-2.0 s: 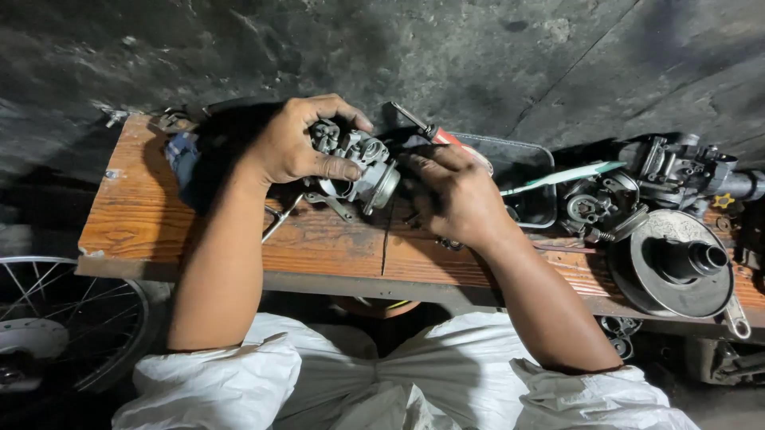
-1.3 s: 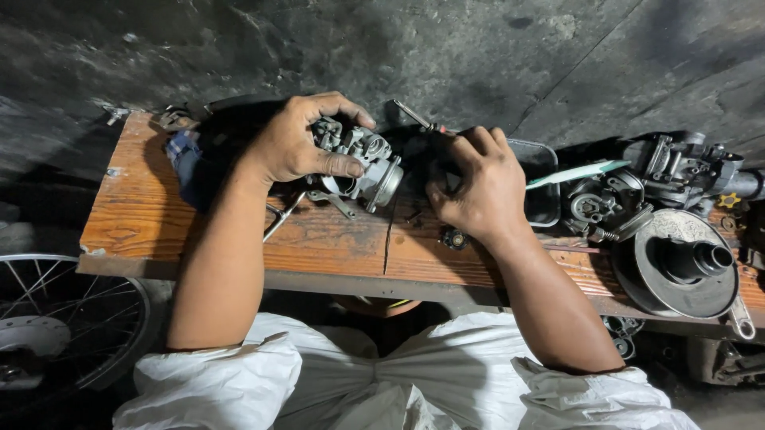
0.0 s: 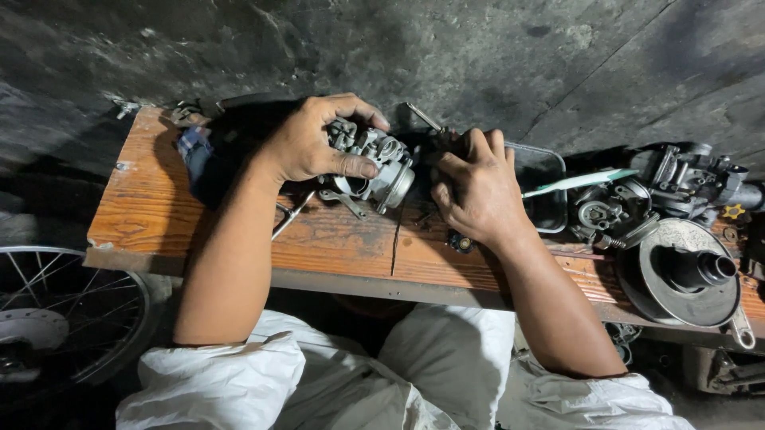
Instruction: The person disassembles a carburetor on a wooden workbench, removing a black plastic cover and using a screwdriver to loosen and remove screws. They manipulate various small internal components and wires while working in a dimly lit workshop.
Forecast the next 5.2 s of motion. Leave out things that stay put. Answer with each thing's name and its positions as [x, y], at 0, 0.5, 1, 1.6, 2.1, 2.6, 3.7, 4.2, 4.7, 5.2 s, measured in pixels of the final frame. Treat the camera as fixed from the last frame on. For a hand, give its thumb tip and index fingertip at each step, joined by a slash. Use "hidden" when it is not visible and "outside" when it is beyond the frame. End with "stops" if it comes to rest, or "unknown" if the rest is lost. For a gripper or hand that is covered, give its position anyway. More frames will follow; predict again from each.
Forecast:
gray metal carburetor: [371, 164] [372, 162] [375, 163] [375, 163] [372, 165] [378, 173] [376, 182] [376, 182] [383, 183] [387, 189]
left hand: [381, 177]/[382, 128] [382, 178]/[383, 127] [386, 174]/[385, 124] [389, 162]/[386, 124] [392, 164]/[386, 125] [397, 177]/[388, 127] [366, 213]/[389, 146] [352, 215]/[377, 139] [367, 223]/[388, 146] [344, 237]/[380, 158]
right hand: [437, 185]/[444, 177] [455, 175]/[467, 159] [466, 167]/[486, 155] [470, 169]/[473, 149] [424, 209]/[432, 163] [402, 219]/[416, 161] [413, 213]/[417, 167] [419, 204]/[421, 171] [423, 200]/[431, 163] [425, 202]/[427, 165]

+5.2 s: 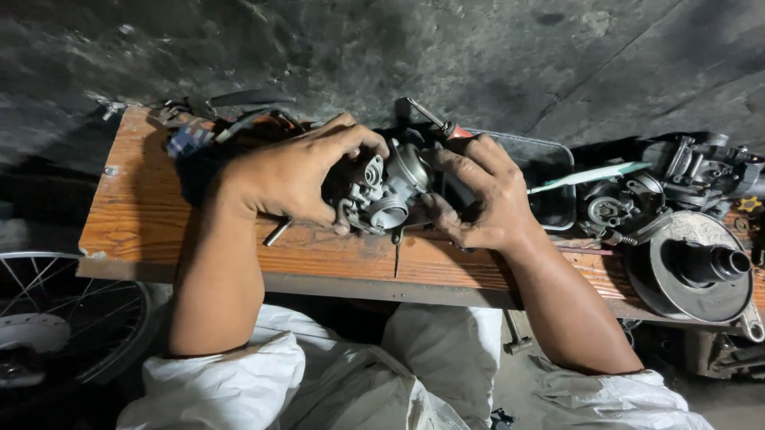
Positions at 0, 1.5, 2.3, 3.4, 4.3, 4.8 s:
gray metal carburetor: [387, 184] [399, 192] [397, 197] stops
black cylindrical choke unit with wire and connector: hidden hidden [298, 117] [309, 138] [334, 98] [359, 111]
left hand: [343, 235]/[378, 152] [378, 225]/[402, 159] [321, 116]/[329, 101] [302, 155]/[298, 136] [311, 103]/[311, 100] [336, 107]/[347, 110]
right hand: [427, 197]/[428, 159] [437, 197]/[447, 172] [447, 185]/[448, 166] [445, 178]/[444, 168] [448, 180]/[444, 160] [448, 182]/[447, 160]

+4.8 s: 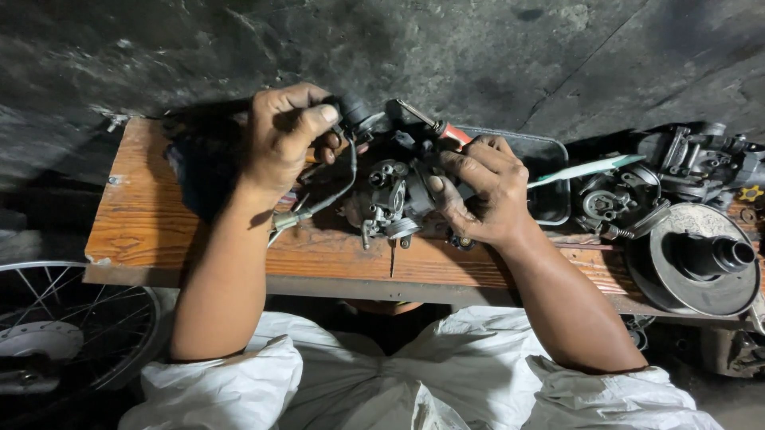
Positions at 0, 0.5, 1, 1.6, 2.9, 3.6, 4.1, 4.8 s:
gray metal carburetor: [394, 203] [402, 207] [402, 216] [386, 216] [387, 203] [381, 197] stops
black cylindrical choke unit with wire and connector: [351, 116] [384, 156] [420, 195] [428, 192] [416, 220] stops
left hand: [329, 113]/[341, 116] [369, 143]/[363, 150] [408, 192]/[402, 191] [397, 180]/[403, 176] [399, 238]/[418, 152] [398, 229]/[410, 176] [390, 213]/[401, 185] [393, 219]/[404, 185]
right hand: [442, 183]/[440, 161] [442, 194]/[433, 159] [424, 225]/[421, 159] [431, 214]/[431, 169] [418, 222]/[417, 202] [423, 226]/[423, 204] [417, 221]/[418, 201] [418, 211]/[416, 207]

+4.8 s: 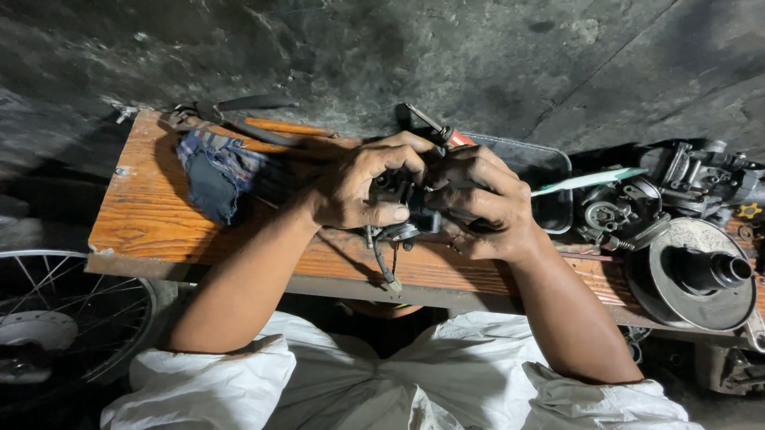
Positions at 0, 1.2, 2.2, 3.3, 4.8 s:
left hand: [407, 217]/[418, 185] [403, 213]/[417, 184] [405, 211]/[413, 187] [399, 207]/[415, 187] [406, 200]/[417, 186]
right hand: [433, 210]/[431, 206] [428, 237]/[431, 203] [425, 231]/[430, 197] [427, 236]/[436, 204] [420, 234]/[428, 200]

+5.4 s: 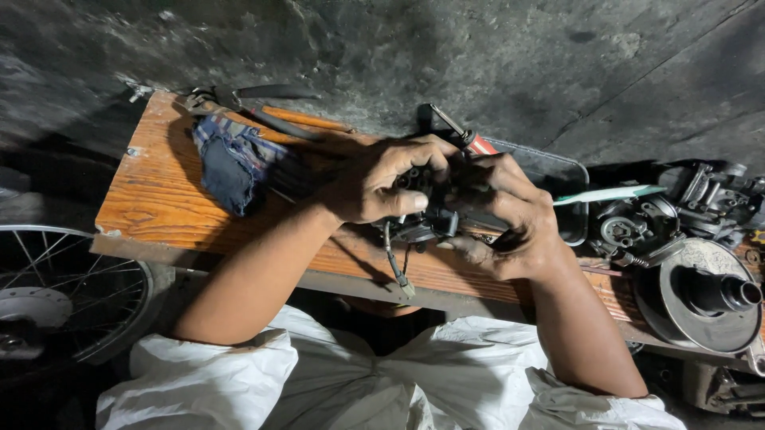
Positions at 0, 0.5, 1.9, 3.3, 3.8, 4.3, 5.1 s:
black cylindrical choke unit with wire and connector: [443, 222] [447, 225] [443, 222] [451, 207] stops
left hand: [426, 205]/[438, 188] [429, 228]/[455, 168] [425, 200]/[456, 152] [425, 206]/[443, 176] [423, 200]/[435, 181] [422, 197]/[433, 187] [424, 195]/[431, 189]
right hand: [446, 239]/[455, 209] [450, 241]/[460, 214] [448, 242]/[460, 216] [470, 218]/[475, 199] [476, 218]/[474, 190] [466, 230]/[474, 195] [461, 218]/[471, 196]

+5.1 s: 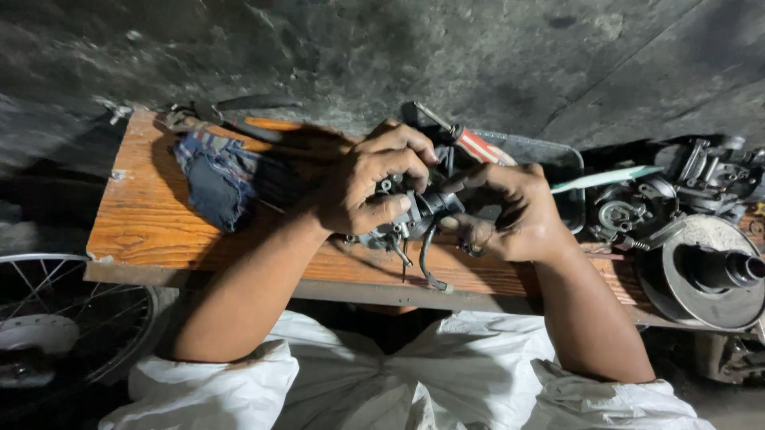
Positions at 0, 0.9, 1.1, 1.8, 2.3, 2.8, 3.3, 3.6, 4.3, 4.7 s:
gray metal carburetor: [392, 211] [390, 214] [391, 216] [393, 211] [397, 210] [397, 221] [406, 202] stops
left hand: [412, 201]/[420, 193] [417, 202]/[418, 193] [419, 204]/[417, 194] [436, 209]/[420, 191] [443, 201]/[422, 192] [440, 205]/[423, 197] [431, 238]/[436, 152] [446, 235]/[437, 152] [449, 232]/[445, 163] [441, 243]/[438, 159]
right hand: [452, 221]/[461, 197] [440, 230]/[450, 201] [443, 230]/[451, 198] [438, 216]/[451, 190] [439, 220]/[448, 193] [442, 222]/[454, 200] [444, 221]/[457, 195] [444, 215]/[453, 193] stops

